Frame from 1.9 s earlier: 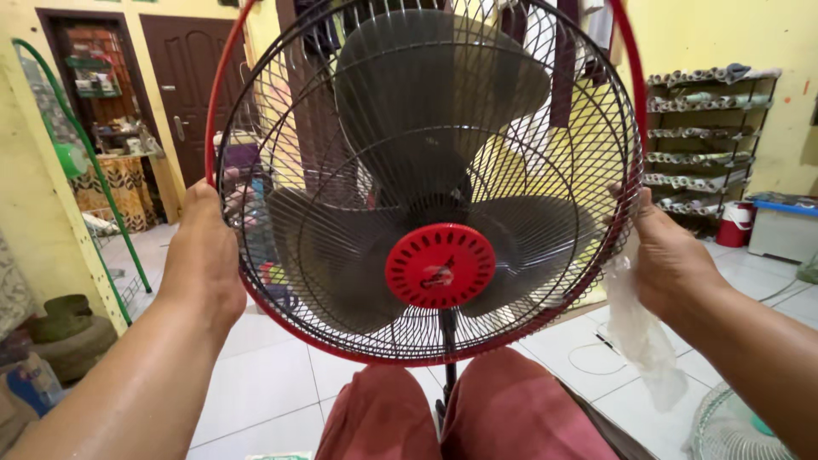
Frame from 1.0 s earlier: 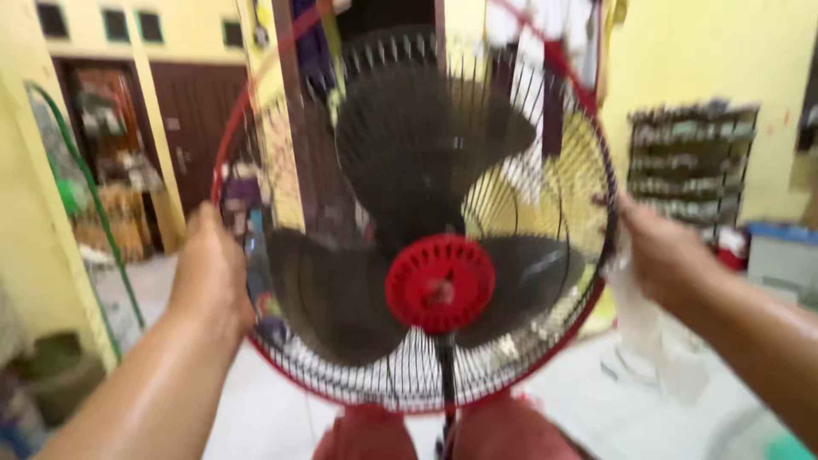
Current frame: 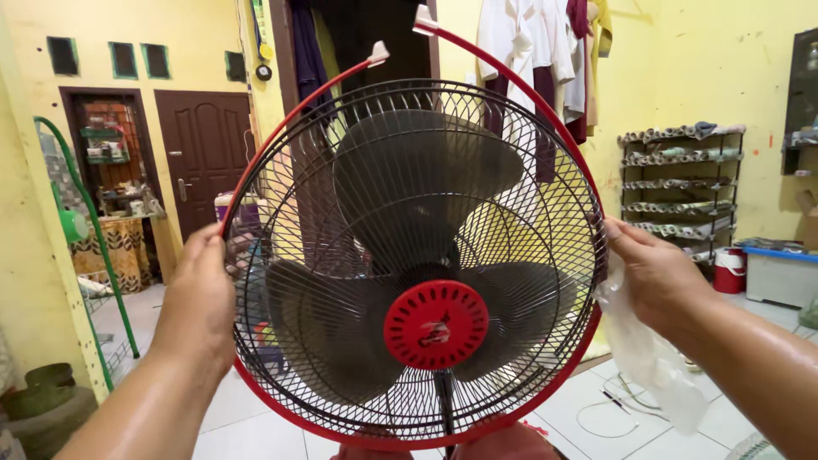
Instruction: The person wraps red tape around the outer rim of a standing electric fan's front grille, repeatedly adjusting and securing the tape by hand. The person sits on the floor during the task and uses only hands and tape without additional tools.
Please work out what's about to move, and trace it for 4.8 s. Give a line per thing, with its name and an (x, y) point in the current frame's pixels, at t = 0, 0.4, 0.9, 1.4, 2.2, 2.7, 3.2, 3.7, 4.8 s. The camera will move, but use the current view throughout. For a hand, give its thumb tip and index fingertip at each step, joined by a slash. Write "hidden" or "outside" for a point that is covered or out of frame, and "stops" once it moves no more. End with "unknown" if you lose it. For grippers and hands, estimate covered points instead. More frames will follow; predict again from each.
red plastic fan rim band: (409, 445) (327, 446) (407, 450) (402, 444) (402, 457) (398, 455) (402, 454) (402, 448) (555, 364)
black standing fan with red hub: (433, 313) (431, 327) (431, 332) (431, 336) (434, 330) (429, 315) (427, 312) (428, 311) (435, 302)
clear plastic bag: (648, 351) (649, 363) (635, 379) (642, 383) (651, 362) (645, 341) (643, 334) (644, 314) (567, 181)
left hand: (211, 235)/(239, 223) (202, 243)/(227, 238) (183, 287)/(208, 276) (177, 287)/(200, 276) (196, 279)/(214, 270) (194, 260)/(214, 258) (195, 258)/(215, 255) (202, 230)/(231, 224) (353, 104)/(363, 108)
right hand: (611, 223)/(587, 221) (617, 237)/(601, 226) (622, 252)/(603, 240) (624, 255)/(608, 242) (611, 231)/(587, 229) (595, 214)/(583, 219) (601, 211)/(585, 215) (592, 183)/(577, 188) (464, 95)/(459, 96)

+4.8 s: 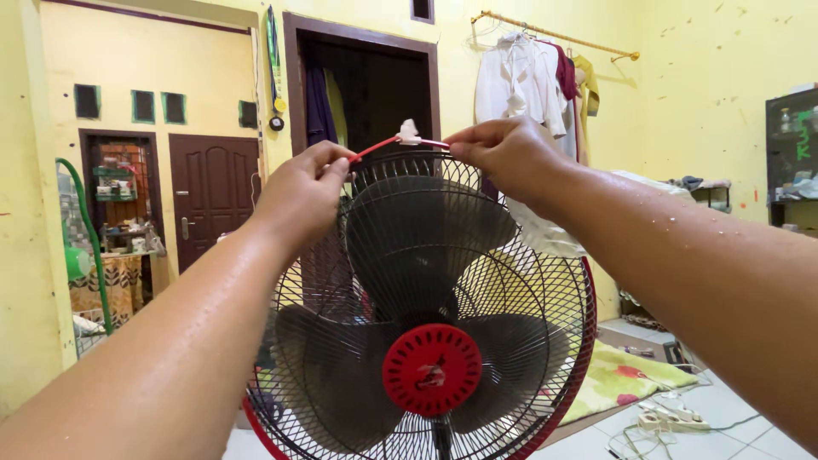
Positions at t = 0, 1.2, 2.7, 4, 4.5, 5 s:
red plastic fan rim band: (556, 422) (564, 428) (571, 419) (573, 413) (584, 240) (586, 239)
clear plastic bag: (556, 230) (624, 202) (623, 206) (674, 272) (535, 385) (514, 398)
left hand: (345, 160)/(354, 163) (378, 171)/(386, 158) (418, 147)/(404, 161) (418, 143)/(413, 143) stops
right hand: (452, 150)/(447, 150) (454, 163)/(445, 161) (458, 164)/(450, 142) (494, 218)/(519, 212) (505, 266)/(527, 270) (547, 297)/(562, 304)

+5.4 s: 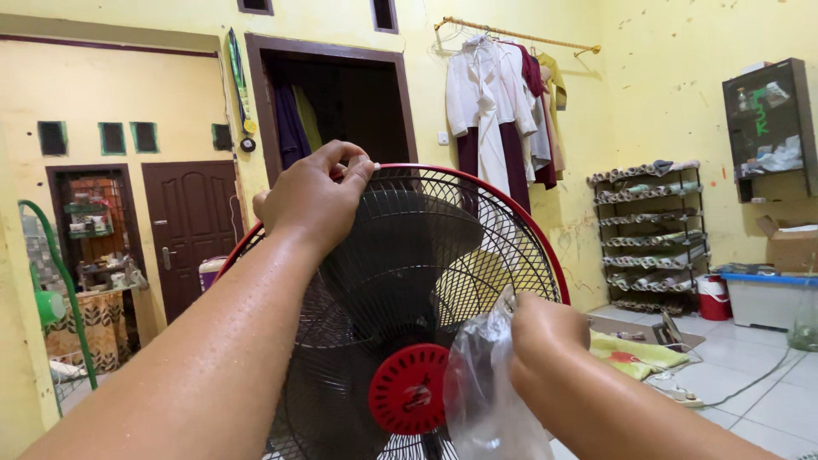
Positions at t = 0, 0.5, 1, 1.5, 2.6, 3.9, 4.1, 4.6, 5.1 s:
red plastic fan rim band: (544, 244) (547, 247) (545, 255) outside outside outside outside outside outside
clear plastic bag: (486, 390) (495, 394) (507, 397) (518, 409) (559, 416) (488, 401) (472, 392) (460, 377) (460, 333)
left hand: (369, 166)/(364, 167) (373, 165)/(365, 167) (364, 170)/(359, 173) (371, 177)/(361, 176) (371, 198)/(366, 191) (371, 209)/(365, 199) (370, 210)/(362, 198) (368, 207)/(359, 196) (368, 209)/(363, 202)
right hand: (518, 288)/(519, 306) (525, 277)/(518, 288) (521, 276)/(510, 283) (523, 284)/(511, 288) (501, 294)/(502, 312) (504, 296)/(504, 305) (508, 291)/(512, 299) (488, 274)/(476, 276) (464, 218)/(452, 228)

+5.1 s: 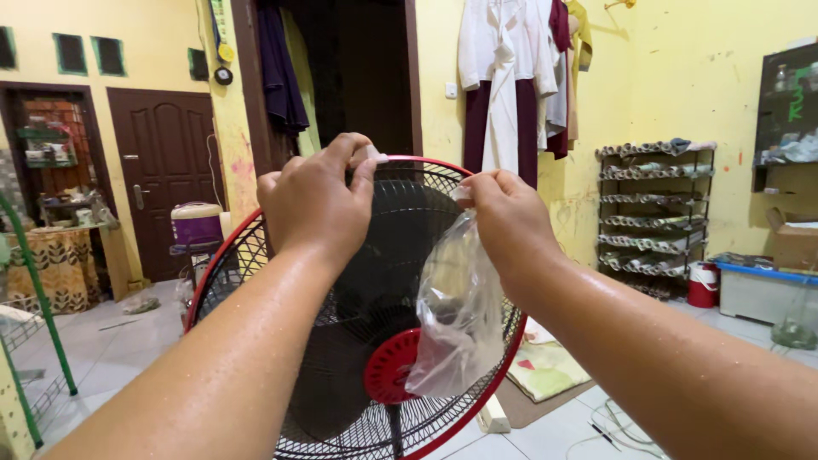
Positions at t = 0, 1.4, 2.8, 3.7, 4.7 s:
red plastic fan rim band: (441, 441) (467, 434) outside outside outside
black standing fan with red hub: (394, 350) (406, 358) (419, 350) (420, 353) (416, 356)
clear plastic bag: (458, 307) (502, 293) hidden hidden hidden
left hand: (371, 164)/(366, 155) (382, 160)/(378, 159) (383, 153)/(377, 147) (383, 154)/(376, 146) (384, 165)/(377, 157)
right hand: (476, 184)/(462, 193) (486, 157)/(458, 164) outside (435, 183)/(432, 169) (414, 175)/(403, 158)

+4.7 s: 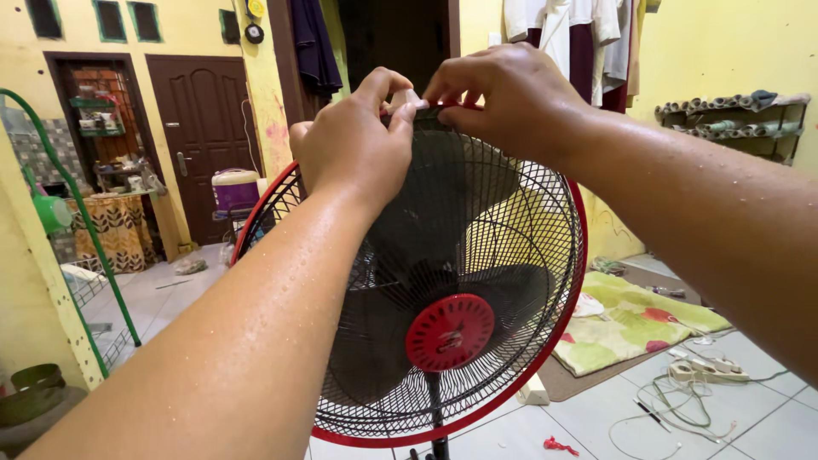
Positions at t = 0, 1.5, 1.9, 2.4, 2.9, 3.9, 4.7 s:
red plastic fan rim band: (396, 442) (397, 444) (262, 199) (170, 229) (348, 88) (536, 295) (576, 430)
black standing fan with red hub: (442, 318) (448, 314) (448, 309) (454, 311) (454, 304) outside outside
left hand: (412, 106)/(404, 97) (409, 114)/(391, 109) (407, 105)/(390, 111) (411, 102)/(394, 108) (352, 94)/(328, 105) (544, 309)/(524, 306) (594, 437)/(577, 433)
right hand: (446, 119)/(434, 99) (457, 121)/(443, 96) (451, 152)/(468, 120) (474, 180)/(485, 149) (484, 188)/(496, 154) (518, 332)/(520, 303) outside

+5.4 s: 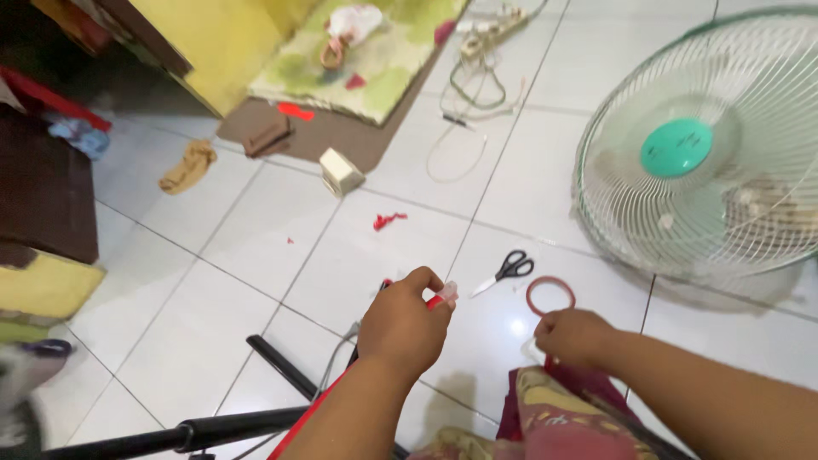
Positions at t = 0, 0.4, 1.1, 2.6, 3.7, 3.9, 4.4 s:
red plastic fan rim band: (304, 419) (305, 366) (303, 358) outside hidden hidden hidden
roll of red tape: (551, 296) (551, 296) (549, 282) (423, 215) hidden hidden hidden
left hand: (454, 295)/(438, 300) (463, 285)/(450, 286) (460, 291)/(449, 293) (383, 250)/(354, 256) unknown
right hand: (543, 343)/(548, 343) (545, 305)/(548, 295) (555, 324)/(560, 326) (415, 234)/(429, 224) unknown

